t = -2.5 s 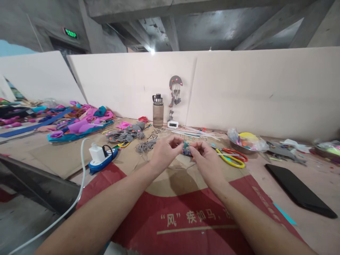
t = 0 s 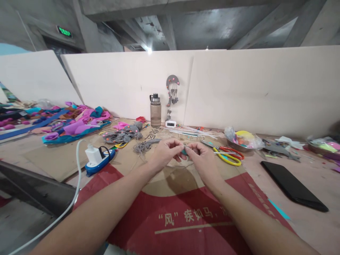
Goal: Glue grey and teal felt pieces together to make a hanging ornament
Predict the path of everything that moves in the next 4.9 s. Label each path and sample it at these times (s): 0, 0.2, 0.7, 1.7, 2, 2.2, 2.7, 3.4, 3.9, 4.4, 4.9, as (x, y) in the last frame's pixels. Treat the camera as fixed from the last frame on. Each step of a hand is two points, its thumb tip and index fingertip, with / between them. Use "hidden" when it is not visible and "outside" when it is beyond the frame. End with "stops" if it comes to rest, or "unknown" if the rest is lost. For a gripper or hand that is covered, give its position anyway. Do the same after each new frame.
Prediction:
left hand: (186, 147)/(184, 149) (184, 144)/(186, 151) (185, 149)/(186, 151) (180, 154)/(182, 155) (182, 154)/(182, 155) (184, 149)/(184, 154) (185, 145)/(183, 151) (176, 140)/(176, 144) (178, 145)/(181, 147) unknown

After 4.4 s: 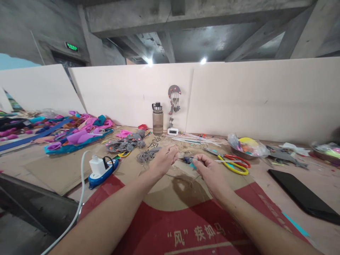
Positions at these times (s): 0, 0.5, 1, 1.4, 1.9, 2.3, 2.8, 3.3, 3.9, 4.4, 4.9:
teal and grey felt ornament with string: (193, 164) (194, 163) (194, 161) (192, 157) (190, 156) (182, 147) (154, 131) (168, 135) (172, 138) (174, 141) (175, 142)
blue hot glue gun: (189, 160) (189, 160) (189, 160) (189, 160) (189, 160) (189, 160) (189, 160) (199, 163) (205, 145) (200, 149) (199, 151)
right hand: (193, 159)/(195, 163) (195, 158)/(196, 162) (195, 157)/(196, 161) (194, 159)/(196, 154) (196, 160)/(192, 158) (191, 165)/(183, 159) (175, 195)/(169, 199) (204, 170)/(205, 171) (199, 154)/(200, 154) (196, 160)/(195, 156) (196, 160)/(194, 155)

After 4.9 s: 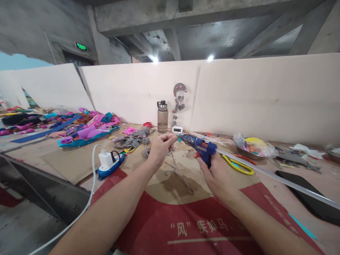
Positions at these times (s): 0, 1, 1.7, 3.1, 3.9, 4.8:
teal and grey felt ornament with string: (179, 139) (179, 139) (177, 135) (191, 148) (193, 149) (195, 152)
blue hot glue gun: (203, 148) (203, 149) (205, 146) (194, 158) stops
left hand: (178, 136)/(177, 140) (178, 136)/(177, 139) (177, 134)/(174, 139) (190, 145)/(190, 148) (191, 146)/(191, 149) (195, 151)/(195, 149)
right hand: (200, 157)/(198, 152) (199, 157)/(199, 151) (200, 156)/(200, 157) (196, 150)/(195, 152) stops

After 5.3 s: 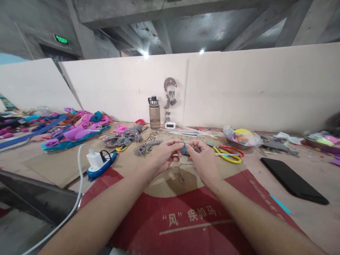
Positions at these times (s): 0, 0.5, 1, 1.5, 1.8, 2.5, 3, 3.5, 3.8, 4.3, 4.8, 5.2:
teal and grey felt ornament with string: (184, 148) (180, 146) (154, 131) (146, 128) (153, 129) (162, 135) (166, 137) stops
blue hot glue gun: (182, 151) (182, 151) (182, 151) (182, 151) (192, 155) (198, 138) (190, 142) (188, 144) stops
left hand: (186, 145)/(184, 146) (181, 142)/(178, 145) (154, 128)/(153, 129) (144, 126)/(144, 127) (152, 127)/(151, 128) (162, 132)/(160, 134) (165, 134)/(165, 137) stops
right hand: (186, 144)/(187, 147) (184, 147)/(186, 145) (184, 149)/(183, 153) (184, 154)/(182, 163) (193, 159)/(201, 164) (194, 150)/(192, 148) (185, 153)/(185, 151) stops

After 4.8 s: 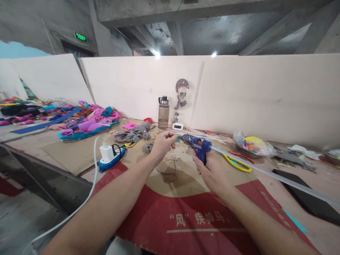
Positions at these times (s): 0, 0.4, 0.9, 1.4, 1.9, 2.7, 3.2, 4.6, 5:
teal and grey felt ornament with string: (178, 140) (178, 140) (178, 140) (180, 139) (183, 139) (191, 145) (190, 148) (194, 151) (194, 151)
blue hot glue gun: (200, 147) (200, 147) (201, 147) (204, 148) (202, 159) (212, 166) stops
left hand: (178, 136)/(176, 138) (178, 136)/(176, 139) (178, 136)/(176, 139) (179, 136)/(177, 139) (181, 137)/(181, 138) (191, 142)/(189, 144) (191, 146)/(191, 147) (194, 147)/(192, 150) (193, 149)/(192, 151)
right hand: (195, 155)/(194, 152) (195, 155)/(194, 152) (195, 155)/(194, 151) (199, 153)/(198, 154) (199, 150)/(202, 156) (196, 148)/(195, 148) (196, 149)/(194, 149) (198, 148)/(198, 149) (198, 148)/(198, 150)

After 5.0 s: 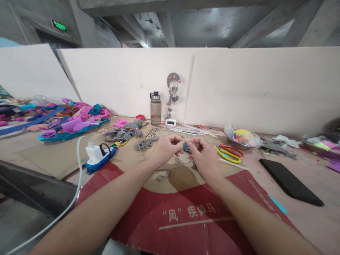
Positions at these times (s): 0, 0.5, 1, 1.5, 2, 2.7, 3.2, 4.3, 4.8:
teal and grey felt ornament with string: (186, 147) (186, 147) (186, 149) (191, 144) (192, 143) (187, 148) (186, 149) stops
left hand: (185, 144)/(184, 146) (184, 146)/(184, 148) (187, 146)/(186, 142) (168, 140)/(168, 141) unknown
right hand: (190, 143)/(189, 145) (189, 145)/(188, 148) (188, 145)/(189, 149) (196, 141)/(198, 147) (198, 141)/(200, 147) (191, 148)/(192, 150) (189, 148)/(191, 151) stops

